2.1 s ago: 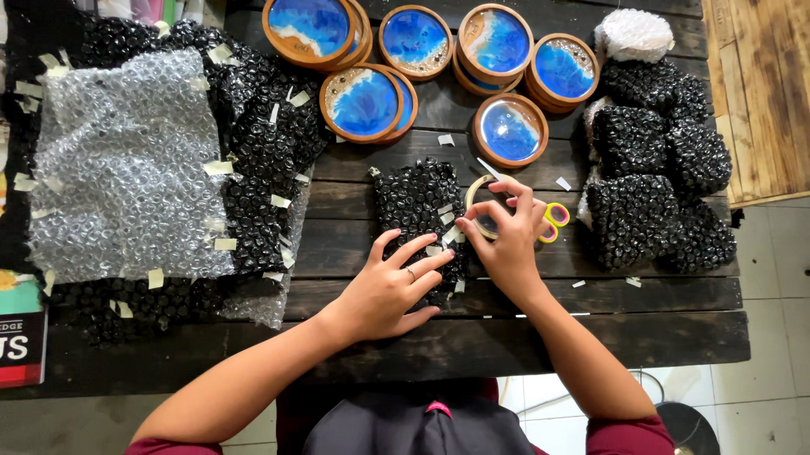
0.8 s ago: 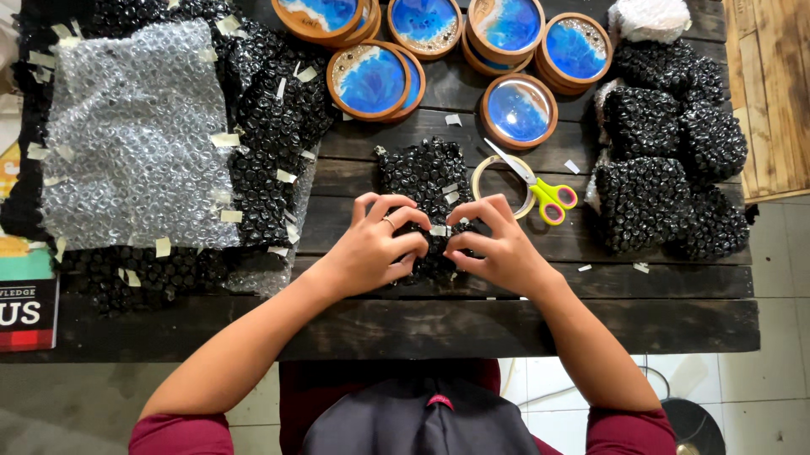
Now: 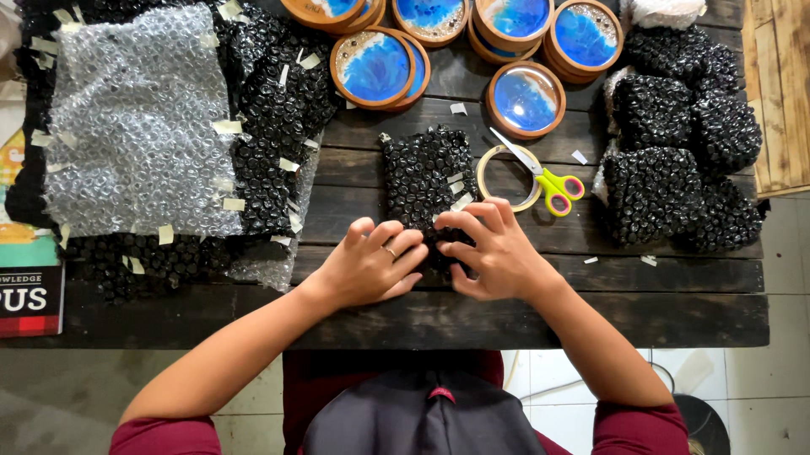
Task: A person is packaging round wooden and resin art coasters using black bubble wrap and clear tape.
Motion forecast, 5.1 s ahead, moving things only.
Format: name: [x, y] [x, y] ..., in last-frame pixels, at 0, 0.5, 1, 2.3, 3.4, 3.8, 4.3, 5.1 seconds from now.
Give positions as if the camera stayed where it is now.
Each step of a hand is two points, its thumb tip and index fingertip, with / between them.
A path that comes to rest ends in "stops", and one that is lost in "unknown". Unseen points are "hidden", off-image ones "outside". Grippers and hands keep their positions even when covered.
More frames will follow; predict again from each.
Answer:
left hand: [422, 270]/[418, 249] [423, 252]/[418, 247] [426, 253]/[417, 240] [396, 227]/[394, 222] [415, 206]/[397, 176] [416, 210]/[396, 155] [415, 209]/[400, 157] [437, 236]/[435, 232]
right hand: [449, 263]/[447, 251] [432, 276]/[447, 246] [440, 240]/[436, 237] [439, 230]/[447, 229] [442, 229]/[447, 228] [440, 230]/[445, 229] [439, 234]/[447, 229] [448, 251]/[465, 234]

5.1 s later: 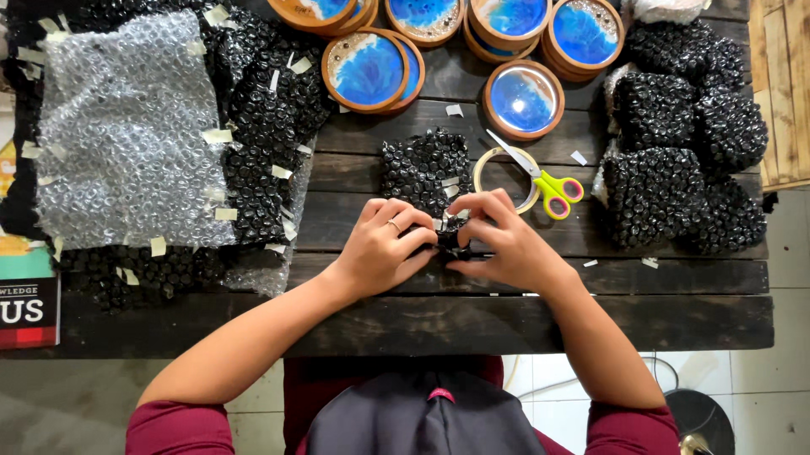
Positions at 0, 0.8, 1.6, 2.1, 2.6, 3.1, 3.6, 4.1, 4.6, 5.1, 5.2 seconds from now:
left hand: [434, 244]/[432, 240] [433, 260]/[434, 246] [441, 234]/[435, 236] [436, 233]/[429, 238] [437, 232]/[429, 217] [430, 219]/[423, 212] [429, 234]/[431, 238] [428, 232]/[430, 235] [432, 231]/[426, 240] [422, 244]/[436, 238] [423, 241]/[434, 229]
right hand: [445, 260]/[462, 243] [463, 240]/[465, 235] [454, 220]/[460, 221] [452, 238]/[453, 223] [450, 222]/[455, 226] [445, 217]/[454, 216] [459, 211]/[466, 206] [493, 218]/[444, 220] [450, 223]/[441, 220] [465, 210]/[446, 225] [479, 213]/[449, 218]

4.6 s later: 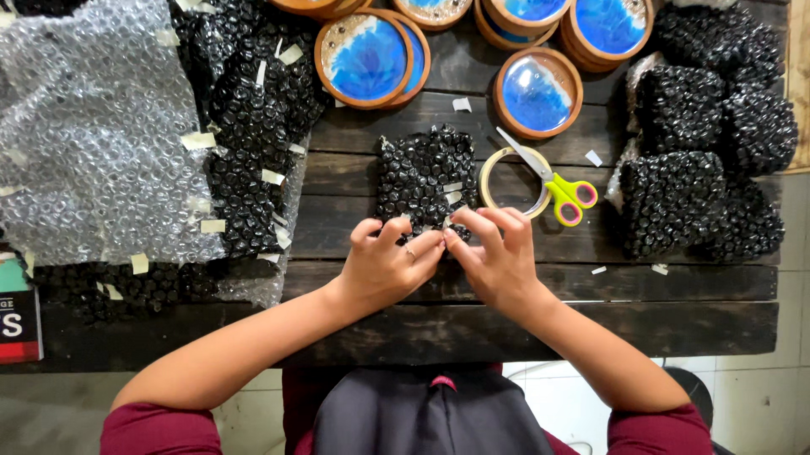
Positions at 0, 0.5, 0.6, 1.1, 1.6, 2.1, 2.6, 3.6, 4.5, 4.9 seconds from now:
black bubble wrap package: [428, 188] [425, 199] [423, 202] [426, 196] [427, 187] [426, 186] [431, 206] [441, 214] stops
roll of tape: [515, 183] [515, 183] [515, 183] [515, 183] [515, 183] [515, 183] [515, 183] [522, 187] [562, 173] [566, 175]
yellow-handled scissors: [552, 181] [552, 181] [552, 181] [552, 181] [552, 181] [552, 181] [551, 178] [596, 168] [657, 187] [660, 193]
left hand: [435, 246]/[428, 255] [424, 259]/[439, 253] [425, 259]/[438, 246] [391, 228]/[393, 227] [401, 231]/[386, 227] [415, 256]/[400, 239] [395, 230]/[391, 208] [501, 224]/[511, 208] [523, 192]/[541, 172] [520, 175]/[531, 171]
right hand: [454, 237]/[444, 234] [471, 225]/[450, 241] [487, 228]/[454, 233] [491, 226]/[444, 231] [469, 223]/[445, 229] [458, 239]/[440, 230] [536, 202]/[522, 187] [585, 176]/[613, 164] [610, 173]/[640, 176] [619, 174]/[650, 180]

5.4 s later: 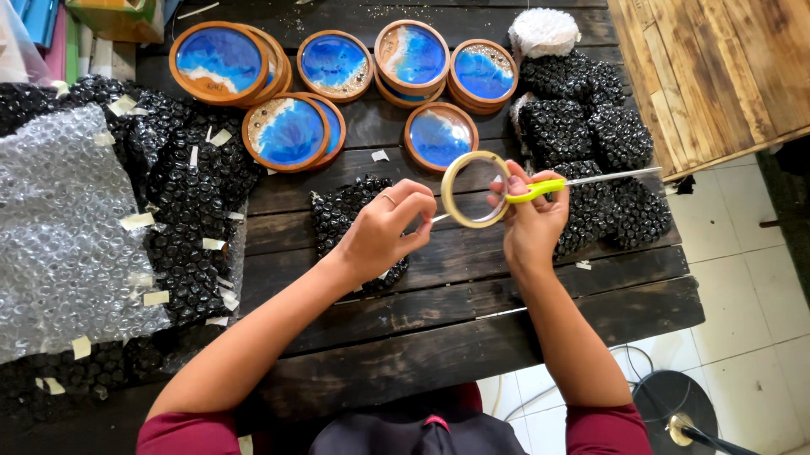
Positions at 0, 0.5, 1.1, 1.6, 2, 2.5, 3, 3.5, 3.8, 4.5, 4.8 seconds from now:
roll of tape: [477, 190] [477, 187] [475, 194] [411, 150] [436, 194] [439, 205] [435, 196] [430, 171] [441, 190] [430, 187] [421, 190]
yellow-handled scissors: [562, 183] [565, 183] [553, 183] [467, 247] [442, 253] [442, 252] [440, 248] [486, 206] [496, 188] [459, 188] [451, 188]
cut piece of tape: hidden hidden hidden hidden hidden hidden [410, 221] [412, 229] [436, 260] [403, 249] [384, 270]
left hand: [429, 217]/[433, 217] [426, 240]/[454, 224] [426, 238]/[460, 213] [385, 200]/[411, 148] [401, 230]/[436, 179] [411, 242]/[445, 192] [406, 236]/[441, 186] [396, 238]/[437, 175] [420, 269]/[464, 213] [389, 254]/[392, 217] [374, 272]/[364, 246]
right hand: [513, 177]/[533, 180] [525, 174]/[536, 178] [527, 179]/[526, 181] [485, 323]/[441, 281] [459, 309]/[429, 280] [459, 309]/[430, 280] [444, 297]/[439, 284] [440, 242]/[455, 203] [460, 218]/[497, 209] [465, 216]/[475, 213] [380, 289]/[393, 252]

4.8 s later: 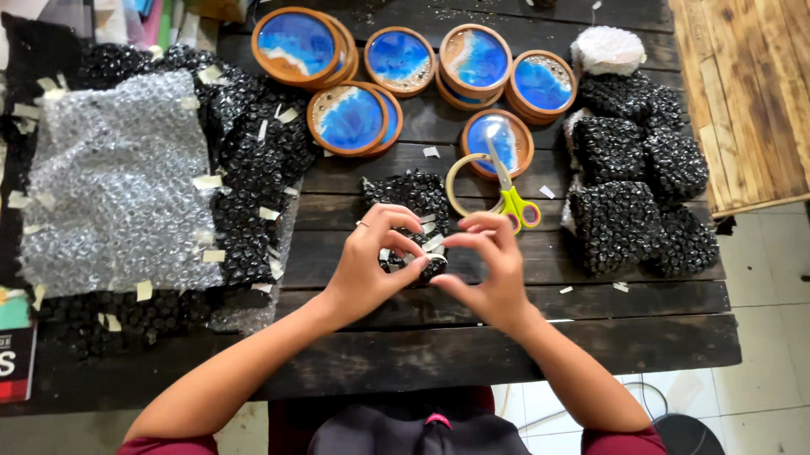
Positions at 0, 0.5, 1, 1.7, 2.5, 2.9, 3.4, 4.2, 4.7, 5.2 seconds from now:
black bubble wrap package: [406, 226] [402, 229] [407, 235] [406, 255] [396, 263] [394, 258] [381, 263] [372, 257] stops
cut piece of tape: [435, 258] [443, 242] [433, 267] [416, 307] [406, 312] [455, 284] [439, 300] hidden hidden hidden
left hand: [425, 259]/[419, 232] [378, 231]/[354, 199] [380, 248]/[372, 201] [394, 270]/[386, 232] [398, 268]/[385, 248] [389, 256]/[379, 242] [386, 250]/[377, 242] [371, 238]/[363, 233] [383, 245]/[362, 226] [380, 249]/[370, 229]
right hand: [429, 275]/[447, 241] [454, 235]/[454, 238] [462, 269]/[465, 265] [423, 307]/[423, 307] [415, 312]/[424, 310] [468, 287]/[469, 286] [450, 297]/[453, 295] [416, 299]/[417, 292] [401, 293]/[405, 287] [410, 301]/[411, 295]

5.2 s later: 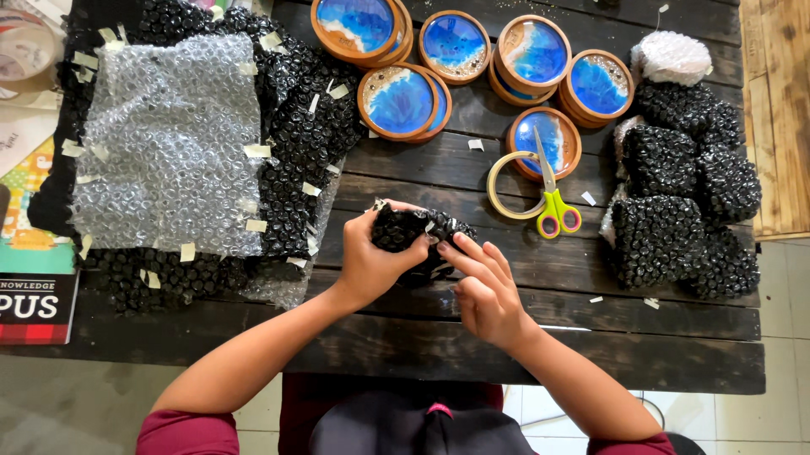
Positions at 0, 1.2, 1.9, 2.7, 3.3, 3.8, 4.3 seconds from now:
black bubble wrap package: [421, 241] [431, 246] [437, 244] [432, 250] [431, 246] [432, 246] [432, 254]
cut piece of tape: hidden [482, 284] [469, 292] [465, 299] [476, 289] [487, 279] [467, 264]
left hand: [426, 235]/[419, 214] [445, 254]/[432, 210] [455, 264]/[439, 202] [440, 241]/[435, 220] [442, 238]/[408, 248] [453, 249]/[396, 214] [451, 250]/[398, 216]
right hand: [455, 291]/[456, 286] [497, 284]/[493, 281] [483, 291]/[488, 286] [478, 302]/[477, 291] [457, 289]/[458, 284] [501, 282]/[498, 278] [484, 259]/[481, 265]

